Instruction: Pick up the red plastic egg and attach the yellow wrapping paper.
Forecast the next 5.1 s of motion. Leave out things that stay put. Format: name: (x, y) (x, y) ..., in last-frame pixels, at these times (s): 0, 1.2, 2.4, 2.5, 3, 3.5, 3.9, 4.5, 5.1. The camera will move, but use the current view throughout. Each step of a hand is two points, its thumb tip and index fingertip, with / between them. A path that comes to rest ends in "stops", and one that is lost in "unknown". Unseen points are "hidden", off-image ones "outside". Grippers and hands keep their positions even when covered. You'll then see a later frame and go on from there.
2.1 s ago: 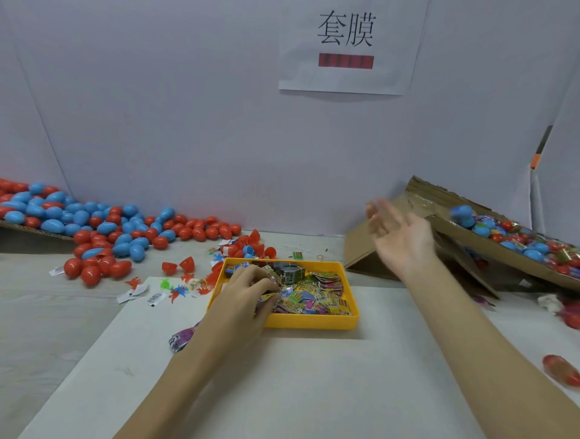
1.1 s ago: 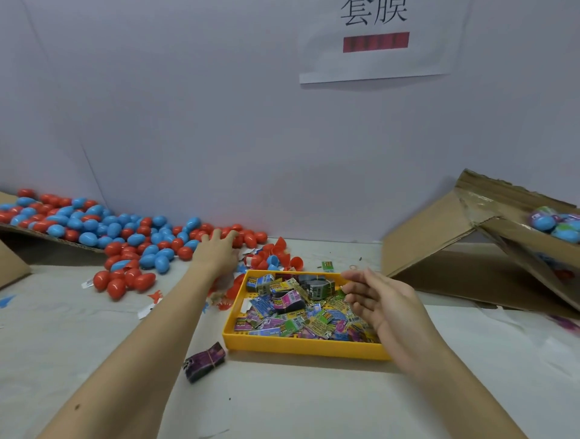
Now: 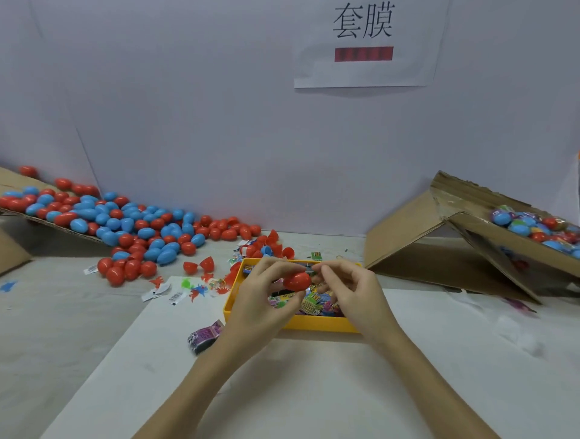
red plastic egg: (297, 281) (303, 280) (286, 277) (287, 277) (287, 285) (286, 290) (283, 293) (286, 280) (288, 293)
yellow wrapper sleeve: hidden hidden (322, 287) (326, 283) (319, 280) (309, 290) (305, 290) (312, 277) (308, 283)
left hand: (303, 293)/(306, 269) (303, 282)/(303, 270) (297, 282)/(300, 266) (298, 281)/(300, 264) (295, 286)/(298, 263) (301, 290)/(304, 281) (307, 293)/(303, 285) (299, 280)/(299, 261) (306, 296)/(302, 276)
right hand: (325, 268)/(314, 269) (312, 276)/(309, 272) (331, 291)/(323, 276) (333, 289)/(331, 260) (326, 285)/(319, 285) (311, 297)/(304, 296) (313, 296)/(306, 290) (321, 276)/(318, 281) (317, 282)/(313, 282)

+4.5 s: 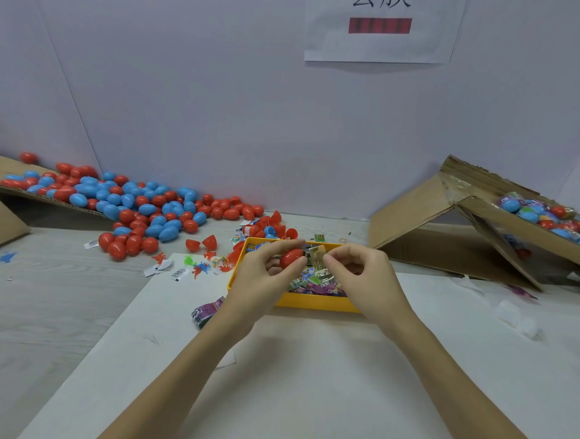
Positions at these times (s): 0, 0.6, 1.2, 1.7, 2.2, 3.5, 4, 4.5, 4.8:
red plastic egg: (292, 259) (293, 272) (300, 262) (306, 257) (305, 261) (305, 252) stops
left hand: (305, 259)/(305, 240) (312, 275)/(308, 256) (311, 264)/(304, 252) (307, 258)/(306, 242) (308, 261)/(307, 246) (312, 267)/(307, 234) (311, 264)/(305, 229) (311, 262)/(308, 234) (311, 261)/(309, 229)
right hand: (327, 256)/(324, 261) (323, 261)/(319, 261) (333, 250)/(329, 257) (331, 251)/(329, 260) (331, 251)/(325, 262) (318, 256)/(316, 245) (318, 255)/(315, 246) (320, 250)/(318, 241) (320, 248)/(315, 241)

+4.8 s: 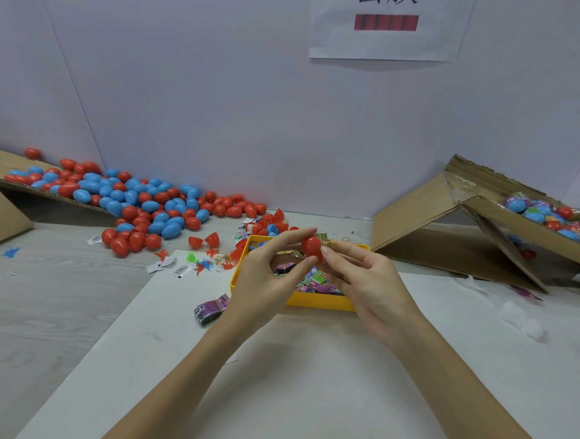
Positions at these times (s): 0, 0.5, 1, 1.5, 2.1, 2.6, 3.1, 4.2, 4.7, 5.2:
yellow wrapper sleeve: (324, 246) (322, 250) (320, 254) (318, 259) (318, 257) (317, 254) (317, 251) (307, 253) (305, 254) (315, 250)
left hand: (314, 259)/(313, 228) (316, 264)/(312, 220) (310, 255)/(310, 212) (309, 253)/(312, 224) (311, 254)/(318, 233) (311, 249)/(316, 232) (310, 247)/(316, 238) (314, 264)/(312, 240) (306, 262)/(308, 238) (309, 253)/(304, 228)
right hand: (323, 247)/(318, 240) (318, 251)/(307, 248) (311, 249)/(301, 252) (318, 244)/(304, 248) (317, 246)/(306, 250) (317, 240)/(303, 241) (319, 238)/(304, 245) (316, 251)/(300, 258) (312, 257)/(299, 256) (316, 256)/(318, 242)

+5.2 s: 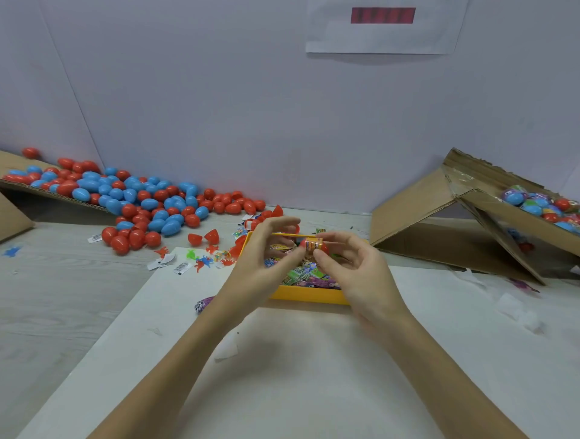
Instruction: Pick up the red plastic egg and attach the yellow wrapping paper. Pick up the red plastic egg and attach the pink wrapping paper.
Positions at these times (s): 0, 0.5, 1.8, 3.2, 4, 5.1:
red plastic egg: hidden hidden hidden (312, 257) (306, 244) (290, 261)
left hand: (307, 248)/(302, 224) (305, 245)/(307, 236) (231, 205)/(217, 202) (319, 266)/(323, 242) (305, 248)/(306, 228) (298, 260)/(310, 257)
right hand: (315, 251)/(316, 237) (314, 250)/(311, 251) (355, 242)/(339, 239) (325, 256)/(321, 242) (340, 246)/(326, 248) (342, 255)/(326, 250)

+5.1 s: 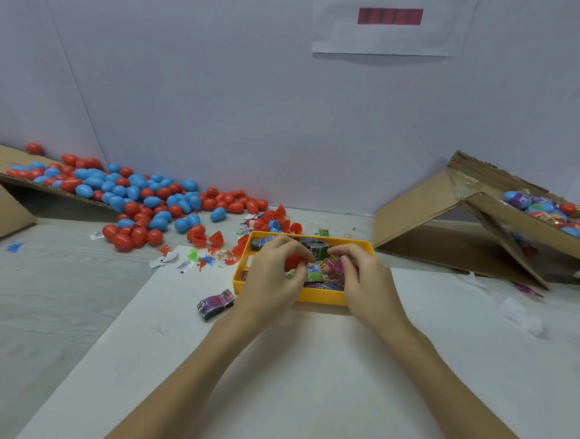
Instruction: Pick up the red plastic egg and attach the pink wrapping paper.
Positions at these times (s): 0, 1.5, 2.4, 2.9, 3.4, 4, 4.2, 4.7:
red plastic egg: (294, 262) (318, 254) (323, 256) (320, 249) stops
pink wrapper sleeve: (336, 265) (338, 255) (332, 251) (330, 243) (330, 243) (333, 244) (332, 248) (328, 256)
left hand: (301, 260)/(313, 258) (325, 261)/(318, 239) (321, 257)/(324, 238) (321, 257)/(314, 231) (318, 255)/(316, 233) (320, 255)/(320, 230) (325, 256)/(323, 224) (321, 251)/(328, 228)
right hand: (345, 257)/(330, 251) (343, 247)/(341, 251) (335, 252)/(330, 250) (335, 251)/(335, 240) (332, 251)/(332, 239) (330, 249)/(328, 241) (330, 249)/(319, 244) (328, 243)/(314, 245)

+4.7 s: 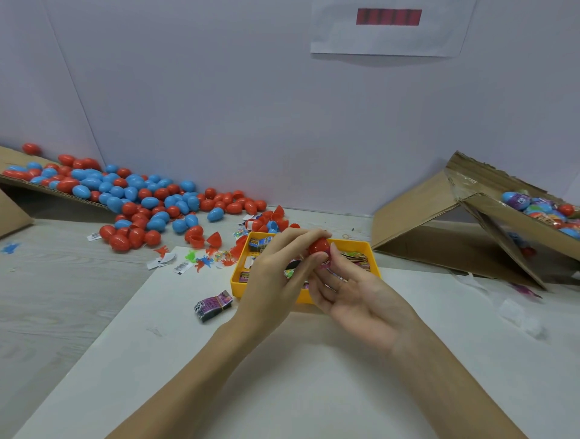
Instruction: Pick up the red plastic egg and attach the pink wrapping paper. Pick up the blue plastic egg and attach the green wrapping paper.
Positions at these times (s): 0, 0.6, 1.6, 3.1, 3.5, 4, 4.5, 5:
red plastic egg: (319, 248) (320, 247) (325, 260) (519, 200) stops
pink wrapper sleeve: (326, 257) (322, 249) (330, 258) (520, 196) stops
blue plastic egg: (191, 221) (191, 221) (191, 221) (191, 221) (214, 217) (240, 213) (312, 255) (315, 252)
left hand: (320, 252)/(326, 229) (311, 239)/(316, 224) (317, 269)/(327, 242) (295, 263)/(287, 253) (215, 208)/(204, 208) (247, 217)/(242, 204) (312, 266)/(314, 244) (311, 252)/(317, 232)
right hand: (326, 245)/(312, 246) (326, 249)/(326, 236) (315, 258)/(315, 254) (352, 238)/(336, 231) (354, 240)/(339, 231) (349, 240)/(337, 233) (316, 265)/(314, 247) (308, 268)/(316, 262)

